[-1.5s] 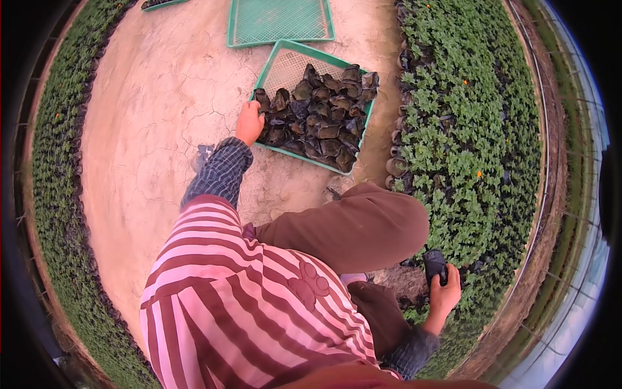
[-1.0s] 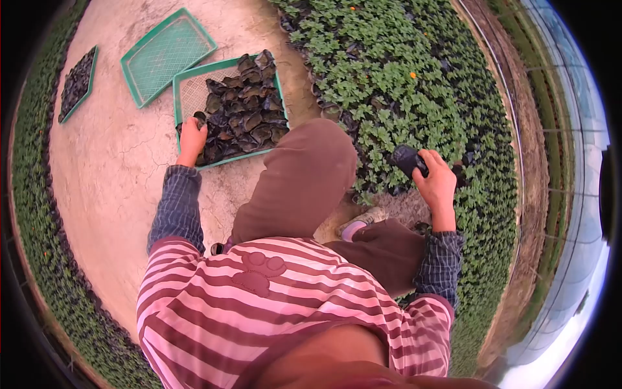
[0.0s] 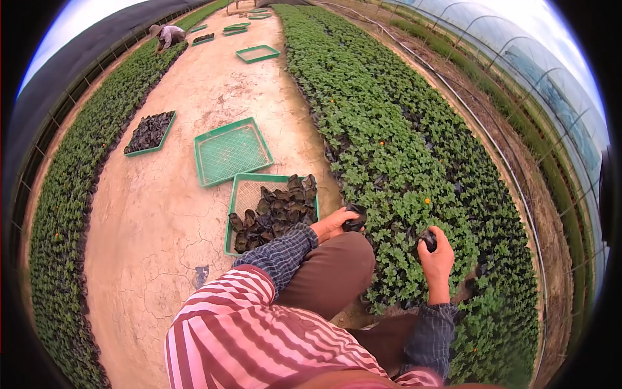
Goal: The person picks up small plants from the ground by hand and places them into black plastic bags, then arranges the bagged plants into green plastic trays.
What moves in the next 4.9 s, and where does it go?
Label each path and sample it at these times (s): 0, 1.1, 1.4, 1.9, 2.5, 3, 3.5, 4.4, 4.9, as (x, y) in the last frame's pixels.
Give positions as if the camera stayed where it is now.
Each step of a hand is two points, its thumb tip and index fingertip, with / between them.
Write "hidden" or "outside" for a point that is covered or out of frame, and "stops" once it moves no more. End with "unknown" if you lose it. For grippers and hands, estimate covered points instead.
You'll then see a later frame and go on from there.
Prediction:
black plastic pot: (428, 240) (430, 260) (428, 261) (421, 254) (401, 242) (421, 224) (417, 225) (410, 225) (405, 226)
black plastic pot: (354, 218) (234, 223) stops
black pot with tiny sprout: hidden hidden (232, 235) (235, 232) (398, 222) (387, 222) (379, 217) (386, 235) (387, 232)
left hand: (358, 214)/(359, 212) (230, 230)/(226, 226) (231, 240)/(227, 237) (239, 238)/(231, 240) (406, 220)/(413, 218) (387, 208)/(391, 212) (378, 206)/(384, 211) (384, 228)/(390, 224) (384, 227)/(400, 216)
right hand: (424, 243)/(434, 228) (430, 253)/(437, 243) (428, 255)/(434, 246) (422, 248)/(428, 239) (408, 230)/(411, 220) (429, 222)/(427, 210) (424, 220)/(425, 216) (425, 222)/(425, 218) (419, 223)/(421, 222)

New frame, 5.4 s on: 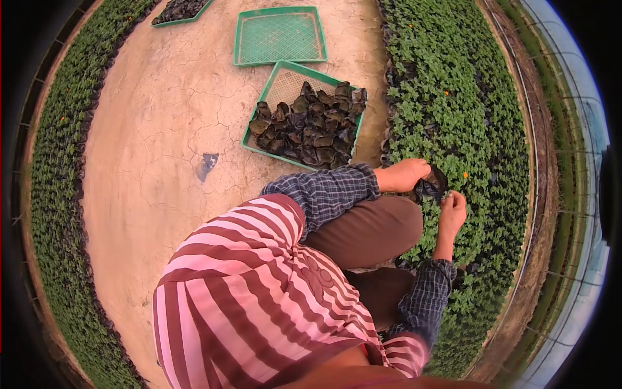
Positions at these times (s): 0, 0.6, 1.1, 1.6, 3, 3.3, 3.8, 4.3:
green tray of black pots: (305, 117) (305, 117) (305, 117) (305, 117) (305, 117) (311, 118) (313, 103) (324, 77)
black plastic pot: (432, 183) (286, 80) (285, 97) (285, 94) (285, 94) (285, 94) (285, 94) hidden
black pot with tiny sprout: (421, 189) (301, 110) (301, 110) hidden hidden hidden hidden hidden
flattened black plastic pot: hidden hidden (299, 104) (408, 185) (441, 218) (445, 232) (441, 272) (462, 271)
left hand: (416, 178)/(423, 177) (288, 89)/(289, 84) (287, 103)/(291, 96) (405, 175)/(413, 176) (318, 169)/(318, 174) (305, 156)/(308, 160) (302, 137)/(306, 142) (330, 116)/(328, 122)
right hand: (450, 195)/(451, 193) (462, 233)/(463, 231) (461, 236)/(462, 235) (431, 208)/(440, 202) (454, 228)/(452, 227) (456, 243)/(454, 240) (450, 283)/(450, 282) (468, 285)/(467, 282)

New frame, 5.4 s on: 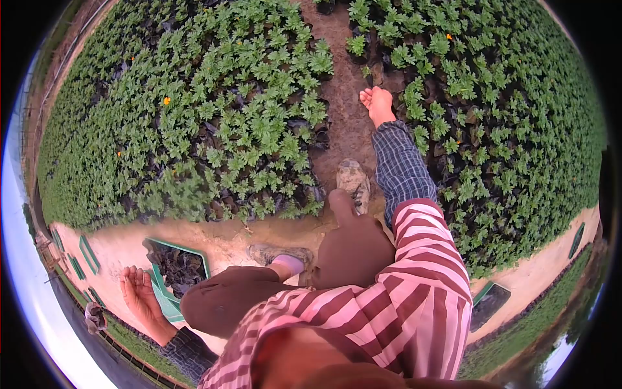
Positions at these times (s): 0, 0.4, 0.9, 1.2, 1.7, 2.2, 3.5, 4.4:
black plastic pot: (324, 92) (324, 85) (372, 85) (389, 78) hidden hidden hidden hidden
black pot with small seedling: hidden hidden (320, 51) (320, 51) (320, 51) (316, 49) (355, 139) hidden
left hand: (125, 279)/(126, 268) (189, 225)/(196, 220) (187, 221)/(195, 216) (186, 221)/(192, 216) (192, 209)/(199, 206) (186, 224)/(192, 219) (204, 230)/(204, 224) (206, 228)/(206, 221)
right hand: (373, 89)/(372, 89) (334, 83)/(332, 75) (374, 95)/(377, 96) (388, 85)/(389, 84) (323, 68)/(314, 59) (322, 64)/(324, 59) (357, 151)/(363, 154) (324, 123)/(323, 110)

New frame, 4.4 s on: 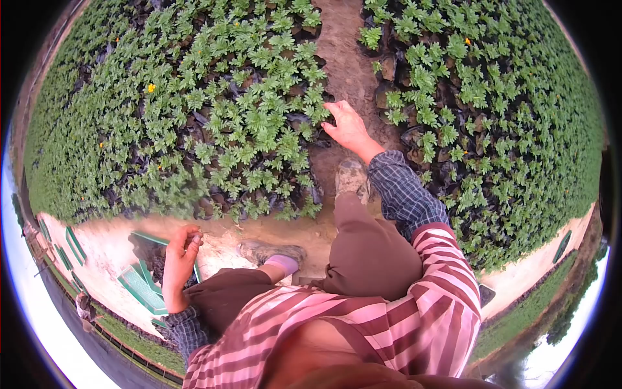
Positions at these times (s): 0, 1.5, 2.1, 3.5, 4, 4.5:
black plastic pot: (323, 139) (314, 130) (376, 191) hidden hidden hidden
leafy seedling in black pot: hidden hidden hidden (309, 24) (354, 16) hidden
left hand: (198, 238)/(196, 229) (196, 238)/(195, 230) (201, 244)/(200, 234) (182, 239)/(181, 235) (183, 234)/(181, 230) (190, 260)/(191, 259)
right hand: (328, 121)/(329, 106) (325, 129)/(314, 123) (389, 189)/(390, 183) (321, 23)/(319, 17) (366, 26)/(365, 18) outside

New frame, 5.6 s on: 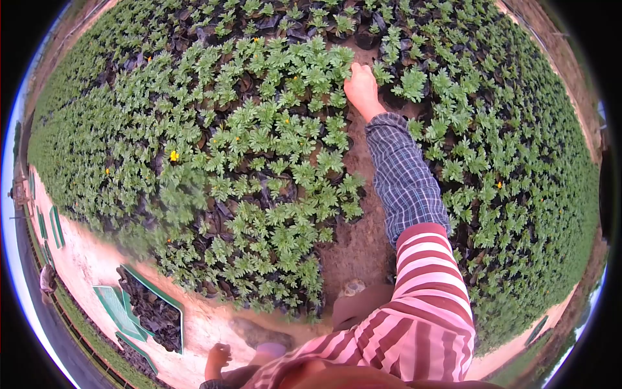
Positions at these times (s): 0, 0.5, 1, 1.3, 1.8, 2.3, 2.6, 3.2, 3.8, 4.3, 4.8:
leafy seedling in black pot: (342, 66) (341, 62) (355, 61) (360, 62) (360, 62) (360, 62) (360, 62) (360, 62) hidden hidden hidden
leafy seedling in black pot: hidden hidden (320, 77) (322, 82) (346, 94) (378, 125) (383, 126) stops
leafy seedling in black pot: hidden hidden hidden hidden (335, 108) (335, 108) (342, 105) (349, 100) (353, 118) stops
leafy seedling in black pot: hidden hidden hidden hidden hidden (336, 134) (336, 134) (336, 134) (335, 142) (346, 128) (354, 156)
leafy seedling in black pot: hidden hidden hidden hidden hidden hidden hidden (333, 164) (333, 164) (333, 164) (352, 208)
left hand: (229, 346)/(227, 349) (265, 337)/(248, 337) (258, 331)/(238, 324) (258, 331)/(239, 324) (257, 331)/(239, 322) (261, 335)/(247, 327) (262, 336)/(251, 330) (262, 333)/(255, 335) (258, 331)/(255, 335) (260, 336)/(256, 336) (251, 345)/(255, 334)
right hand: (349, 79)/(353, 69) (348, 80)/(347, 74) (368, 57)/(369, 50) (329, 93)/(332, 81) (351, 91)/(359, 84) (392, 110)/(393, 102) (346, 120)/(347, 115) (361, 94)/(359, 87) (342, 162)/(348, 147) (354, 142)/(359, 134) (364, 214)/(360, 194)

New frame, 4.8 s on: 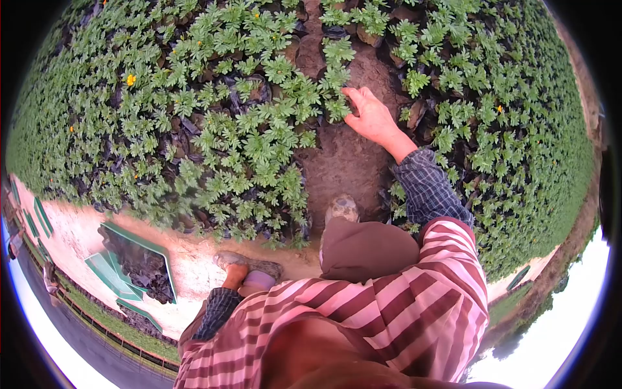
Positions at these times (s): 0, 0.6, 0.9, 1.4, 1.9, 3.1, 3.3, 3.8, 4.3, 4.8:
leafy seedling in black pot: (338, 105) (370, 92) (367, 76) stops
leafy seedling in black pot: hidden (310, 97) (310, 97) (306, 98) (382, 106) (387, 114) stops
leafy seedling in black pot: hidden hidden hidden hidden (280, 114) (280, 114) (284, 113) (364, 167) hidden hidden
left hand: (240, 280)/(243, 267) (247, 267)/(243, 268) (246, 271)/(243, 268) (242, 272)/(241, 263) (244, 279)/(243, 264) (239, 276)/(242, 267) (241, 266)/(241, 262) (238, 281)/(243, 268) (246, 273)/(243, 265) (245, 262)/(243, 262)
right hand: (352, 116)/(347, 94) (380, 91)/(381, 80) (365, 94)/(365, 85) (323, 106)/(318, 97) (384, 125)/(388, 117) (308, 120)/(299, 113) (298, 117)/(296, 112) (370, 183)/(372, 174) (295, 155)/(289, 138) (298, 147)/(297, 138)

